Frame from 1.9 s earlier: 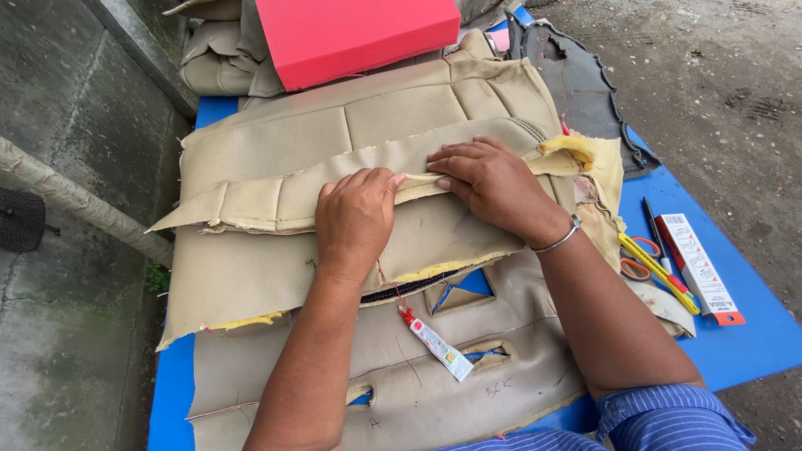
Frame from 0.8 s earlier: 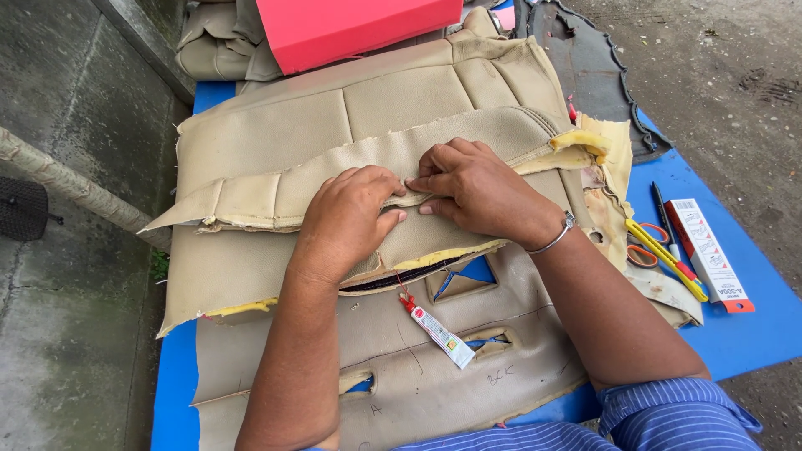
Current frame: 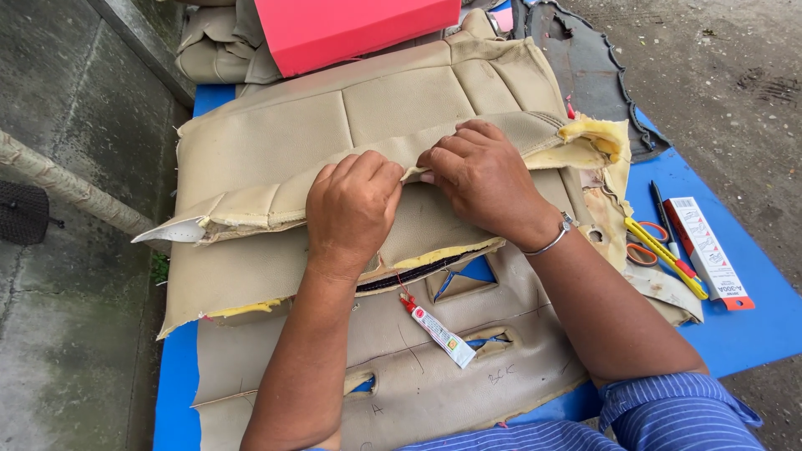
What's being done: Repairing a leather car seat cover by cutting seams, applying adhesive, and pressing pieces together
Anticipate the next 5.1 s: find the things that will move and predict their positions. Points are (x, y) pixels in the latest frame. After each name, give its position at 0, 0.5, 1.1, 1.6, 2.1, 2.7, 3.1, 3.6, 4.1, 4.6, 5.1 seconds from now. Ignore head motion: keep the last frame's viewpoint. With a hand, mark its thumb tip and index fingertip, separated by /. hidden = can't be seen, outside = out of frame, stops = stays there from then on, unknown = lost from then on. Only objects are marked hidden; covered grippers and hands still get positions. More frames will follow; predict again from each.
long beige leather strip: (388, 168) (370, 171) (371, 166) (370, 168) (367, 168) (365, 166) (365, 167) (365, 171) (370, 176) (372, 176) (375, 170)
yellow utility knife: (665, 258) (665, 258) (674, 191) (447, 106) (443, 152) (433, 179) (451, 176) (462, 171) (526, 128) (560, 110) (479, 154)
left hand: (397, 177)/(396, 176) (389, 181)/(389, 163) (390, 187)/(376, 165) (390, 184)/(377, 160) (386, 186)/(377, 158) (386, 196)/(380, 154) (387, 197)/(380, 156) (387, 197)/(383, 158) (387, 199)/(386, 160) (388, 197)/(386, 160) (363, 176)/(351, 132)
right hand: (418, 174)/(429, 167) (530, 268)/(538, 265) (672, 180)/(664, 186) (450, 113)/(432, 97) (424, 169)/(427, 160) (412, 189)/(419, 181) (424, 177)/(433, 176) (443, 174)/(449, 171) (504, 135)/(508, 132) (540, 118)/(542, 115) (471, 156)/(476, 152)

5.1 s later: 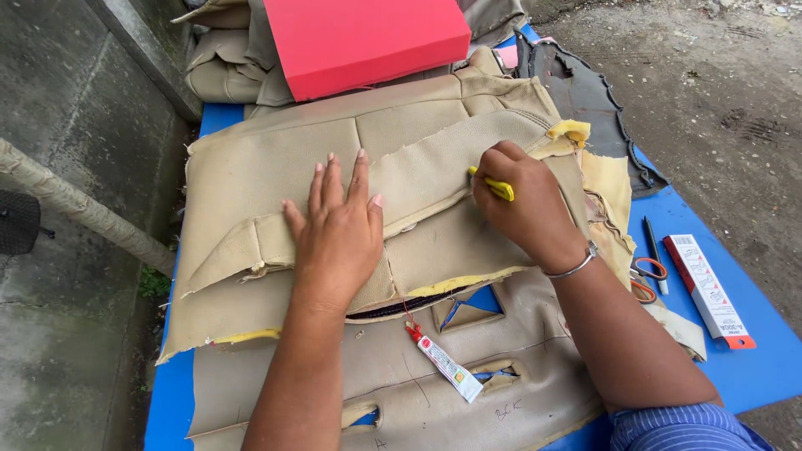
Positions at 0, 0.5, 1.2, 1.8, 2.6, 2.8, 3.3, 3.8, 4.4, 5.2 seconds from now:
long beige leather strip: (386, 194) (422, 173) (428, 167) (428, 167) (384, 192) (382, 189) (386, 188) (381, 192) (367, 206) (366, 204)
yellow utility knife: (491, 184) (448, 222) (486, 184) (469, 207) (475, 214) (439, 228) (461, 205) (502, 183) (516, 160) (488, 182)
left hand: (375, 200)/(364, 157) (384, 219)/(377, 186) (368, 227)/(378, 202) (371, 236)/(380, 202) (323, 214)/(330, 178) (392, 214)/(393, 180) (391, 225)/(398, 188) (377, 236)/(387, 198) (415, 222)/(408, 186) (421, 232)/(412, 191)
right hand: (481, 185)/(486, 181) (422, 226)/(428, 222) (471, 184)/(476, 181) (448, 203)/(452, 203) (443, 212)/(458, 213) (419, 234)/(422, 224) (440, 209)/(440, 202) (481, 194)/(483, 182) (502, 161)/(508, 156) (472, 189)/(478, 180)

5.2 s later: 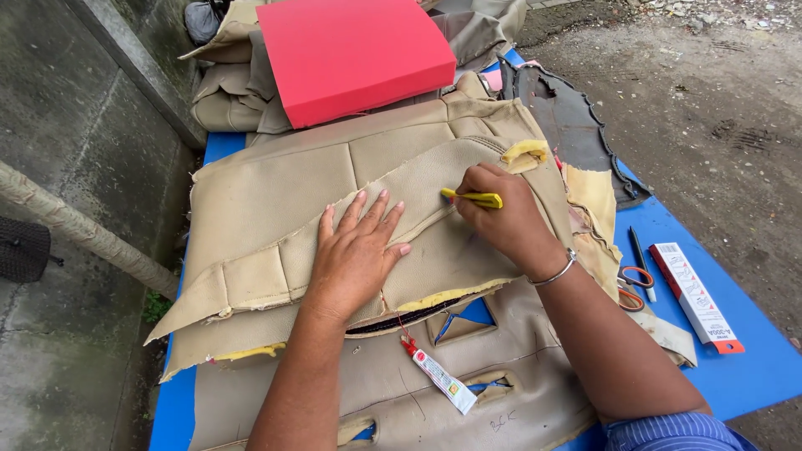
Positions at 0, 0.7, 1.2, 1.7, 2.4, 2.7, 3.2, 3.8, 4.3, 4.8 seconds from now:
long beige leather strip: (357, 223) (327, 246) (317, 258) (321, 253) (321, 253) (341, 241) (339, 245) (339, 244) (339, 243) (348, 233)
yellow utility knife: (471, 198) (520, 178) (522, 180) (530, 183) (528, 187) (542, 175) (483, 204) (518, 178) (507, 184) (461, 214)
left hand: (410, 247)/(401, 209) (398, 239)/(382, 206) (432, 245)/(421, 214) (479, 258)/(471, 226) (453, 258)/(435, 218) (428, 241)/(430, 219) (429, 241)/(432, 223) (428, 242)/(433, 221) (427, 245)/(431, 219) (398, 238)/(405, 214)
right hand: (456, 205)/(461, 196) (496, 192)/(505, 183) (509, 171)/(511, 170) (514, 196)/(502, 192) (515, 206)/(496, 201) (530, 186)/(519, 180) (464, 195)/(475, 204) (500, 170)/(500, 169) (492, 174)/(484, 174) (436, 214)/(438, 213)

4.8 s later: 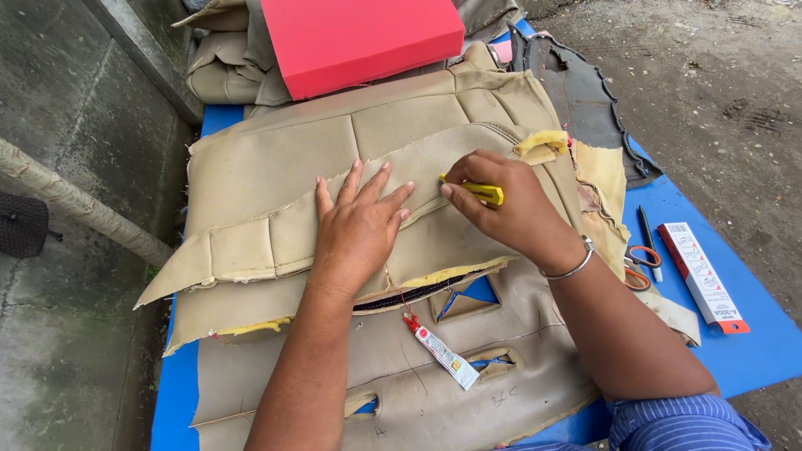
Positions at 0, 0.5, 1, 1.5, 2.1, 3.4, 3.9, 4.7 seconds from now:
long beige leather strip: (353, 207) (350, 206) (360, 206) (369, 199) (366, 200) (366, 207) (295, 78) (324, 149)
yellow utility knife: (472, 189) (448, 212) (472, 191) (454, 209) (500, 172) (438, 149) (450, 115) (446, 239)
left hand: (406, 213)/(413, 188) (405, 214)/(409, 189) (411, 209)/(411, 181) (393, 211)/(396, 188) (393, 222)/(391, 190) (372, 257)/(353, 170) (328, 200)/(249, 116) (327, 119)/(260, 66)
right hand: (446, 188)/(448, 188) (429, 212)/(424, 209) (454, 193)/(452, 189) (436, 209)/(431, 210) (486, 175)/(478, 173) (407, 184)/(381, 149) (391, 79)/(393, 111) (366, 240)/(349, 189)

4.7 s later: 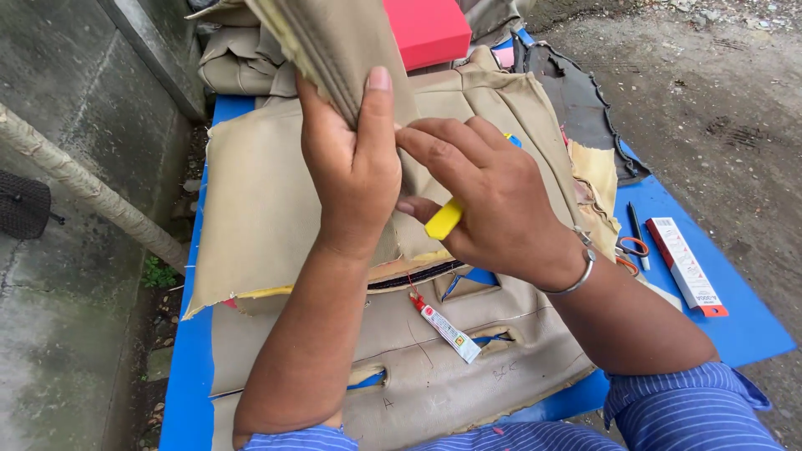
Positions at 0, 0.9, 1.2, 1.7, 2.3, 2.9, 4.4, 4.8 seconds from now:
long beige leather strip: (370, 106) (411, 179) (409, 181) (409, 187) (410, 183) (410, 182) (410, 167) (409, 168)
yellow utility knife: (474, 188) (512, 221) (500, 223) (516, 195) (511, 196) (478, 200) (447, 183) (442, 190)
left hand: (372, 82)/(319, 32) (440, 201)/(442, 187) (437, 192)/(438, 190) (439, 209)/(434, 209) (435, 221)/(436, 215) (414, 216)/(411, 213) (377, 207)/(377, 194) (372, 208)/(373, 198)
right hand: (401, 191)/(393, 140) (470, 216)/(458, 204) (471, 230)/(448, 202) (475, 190)/(469, 179) (474, 201)/(468, 201) (444, 204)/(437, 205) (411, 193)/(410, 190) (410, 195)/(409, 195)

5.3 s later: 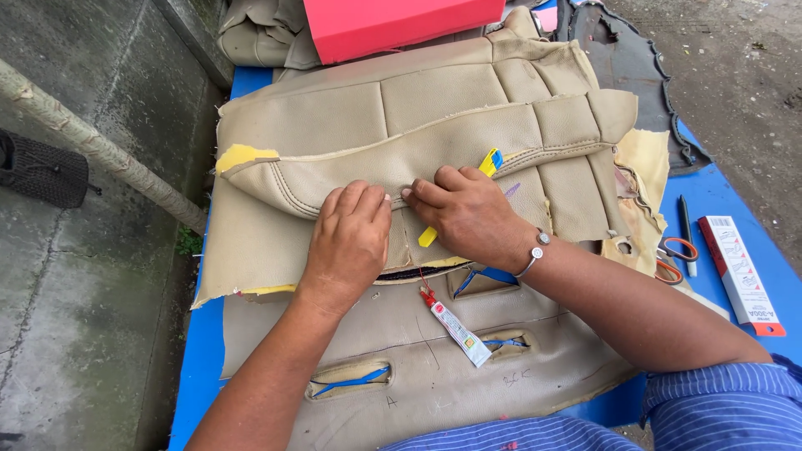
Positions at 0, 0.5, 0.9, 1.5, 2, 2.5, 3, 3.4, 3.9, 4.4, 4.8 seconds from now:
yellow utility knife: (460, 198) (484, 205) (506, 166) (514, 182) (536, 175) (565, 164) (548, 177) (525, 201) (563, 172) (530, 290) (535, 294)
left hand: (385, 212)/(388, 205) (414, 222)/(411, 194) (415, 222)/(411, 194) (440, 224)/(441, 189) (450, 222)/(444, 186) (462, 222)/(457, 180) (471, 218)/(462, 177) (472, 218)/(460, 181) (475, 216)/(461, 179) (408, 209)/(411, 176) (419, 190)/(421, 170)
right hand: (420, 206)/(413, 202) (455, 218)/(427, 208) (461, 177)/(460, 173) (477, 190)/(469, 190) (498, 180)/(497, 179) (517, 165)/(514, 160) (514, 182)/(496, 172) (494, 201)/(478, 194) (533, 180)/(512, 168) (502, 322)/(494, 281) (461, 331)/(466, 312)

